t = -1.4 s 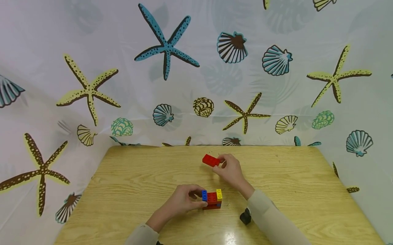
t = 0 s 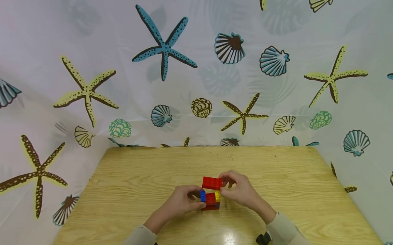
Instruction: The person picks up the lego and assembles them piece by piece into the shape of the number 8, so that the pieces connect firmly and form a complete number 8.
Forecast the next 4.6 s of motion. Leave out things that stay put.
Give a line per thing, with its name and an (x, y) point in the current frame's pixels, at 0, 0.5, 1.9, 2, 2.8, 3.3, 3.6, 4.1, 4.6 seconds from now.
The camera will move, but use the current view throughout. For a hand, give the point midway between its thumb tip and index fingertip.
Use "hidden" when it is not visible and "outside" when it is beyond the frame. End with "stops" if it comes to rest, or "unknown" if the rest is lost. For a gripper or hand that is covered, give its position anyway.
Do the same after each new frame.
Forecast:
red rectangular lego brick: (212, 183) (211, 189) (211, 192) stops
right hand: (207, 178) (206, 183) (206, 186) stops

